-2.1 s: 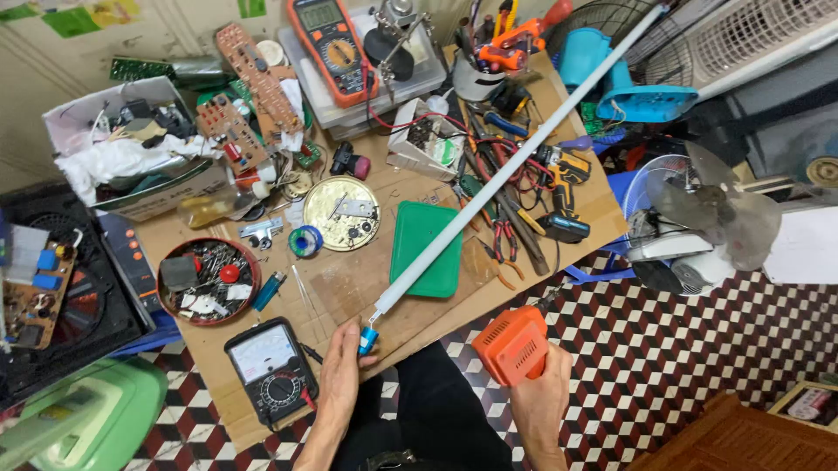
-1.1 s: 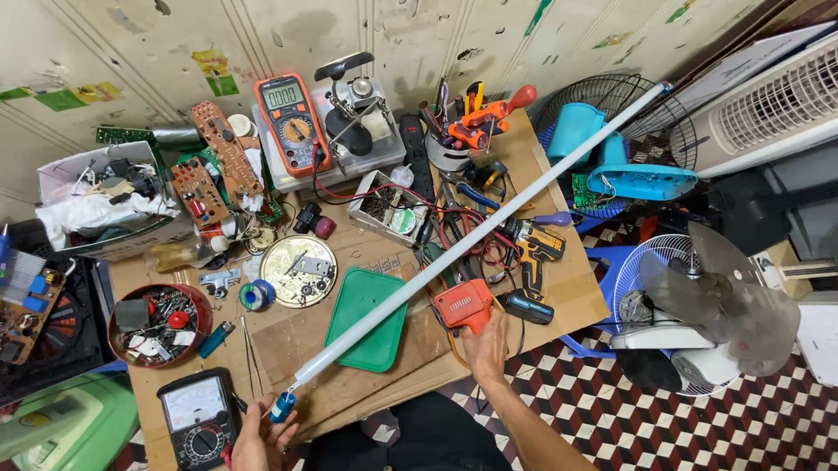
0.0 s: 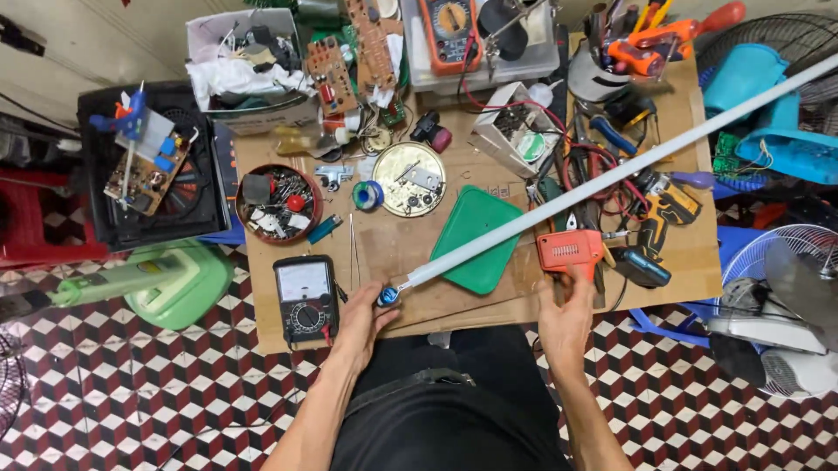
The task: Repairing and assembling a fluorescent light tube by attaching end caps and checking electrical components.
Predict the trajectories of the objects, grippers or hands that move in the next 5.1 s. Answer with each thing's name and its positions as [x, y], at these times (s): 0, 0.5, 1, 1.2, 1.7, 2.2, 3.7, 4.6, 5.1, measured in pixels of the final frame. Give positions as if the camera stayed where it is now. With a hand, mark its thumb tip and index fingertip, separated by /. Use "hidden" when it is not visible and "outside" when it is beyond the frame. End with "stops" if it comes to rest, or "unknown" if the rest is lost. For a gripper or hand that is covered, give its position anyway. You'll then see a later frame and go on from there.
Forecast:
long white light tube: [626, 170] [603, 188] [595, 184] [596, 184] [596, 187] [598, 187] [625, 175] [619, 176] [613, 179]
left hand: [376, 285]/[387, 282] [385, 301]/[390, 290] [383, 308]/[388, 295] [378, 305]/[384, 293] [380, 308]/[383, 293] [387, 313]/[385, 296] [411, 294]/[407, 283] [404, 296]/[403, 283] [404, 300]/[404, 283]
right hand: [541, 281]/[569, 264] [436, 301]/[434, 308] [418, 283]/[413, 286] [420, 282]/[414, 285] [451, 263]/[442, 271] [446, 267]/[439, 271] [441, 268]/[433, 274] [436, 272]/[429, 276] [437, 276]/[430, 277]

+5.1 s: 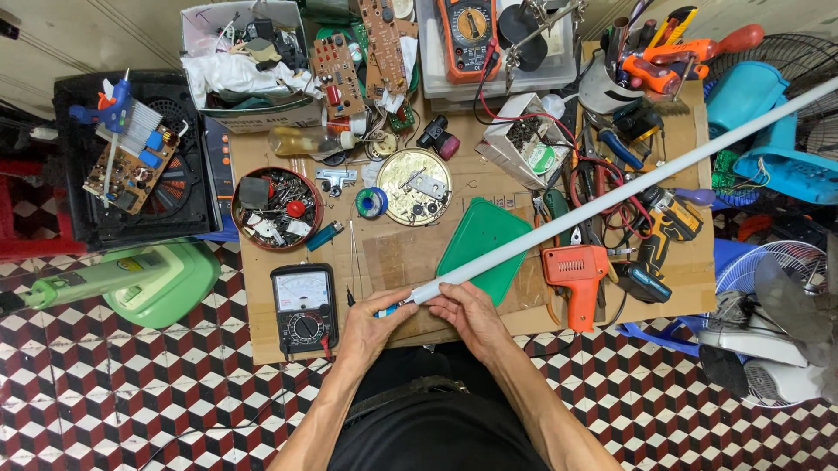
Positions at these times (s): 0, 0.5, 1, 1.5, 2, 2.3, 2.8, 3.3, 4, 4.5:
left hand: [413, 309]/[412, 291] [415, 308]/[410, 287] [379, 302]/[392, 288] [379, 299]/[392, 280] [378, 300]/[392, 280] [377, 301]/[391, 281] [375, 302]/[386, 283] [376, 299]/[386, 283] [387, 306]/[392, 294] [400, 312]/[397, 290]

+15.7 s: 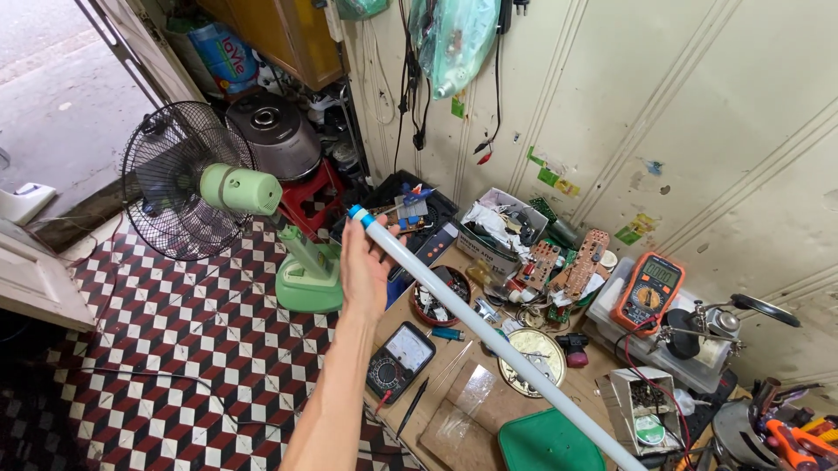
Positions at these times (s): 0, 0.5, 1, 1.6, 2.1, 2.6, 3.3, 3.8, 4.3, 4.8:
long white light tube: [504, 348] [504, 362] [494, 371] [502, 378] [564, 401] [568, 417] [641, 460] outside outside outside
blue tube end cap: [360, 216] [351, 229] [340, 211] [393, 189] hidden hidden hidden hidden hidden hidden
left hand: [362, 226]/[363, 211] [339, 229]/[361, 224] [405, 268]/[419, 266] [483, 347]/[488, 349] [556, 409]/[546, 392] [574, 409]/[564, 400] [629, 469]/[620, 466] outside outside outside

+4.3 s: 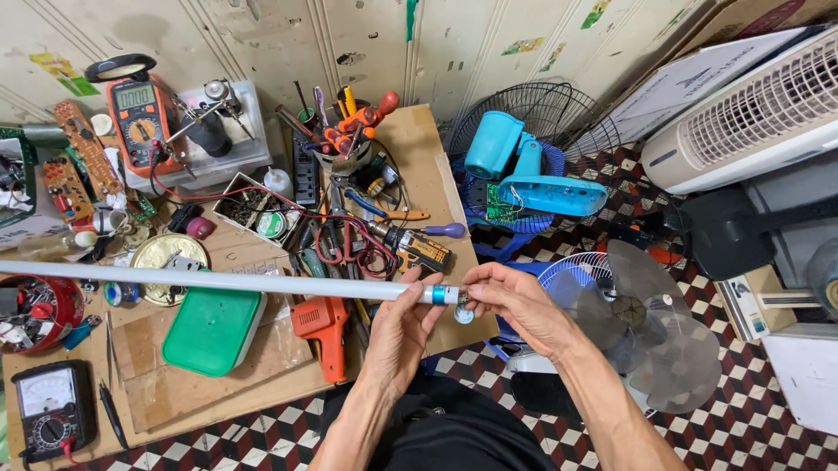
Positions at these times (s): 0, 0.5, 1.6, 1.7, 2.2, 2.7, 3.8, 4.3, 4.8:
right hand: [476, 289]/[465, 284] [473, 304]/[467, 287] [470, 303]/[463, 295] [468, 302]/[462, 294] [458, 301]/[457, 295] [472, 306]/[465, 295] [461, 303]/[456, 297] [459, 309]/[455, 295] [452, 311]/[448, 292]

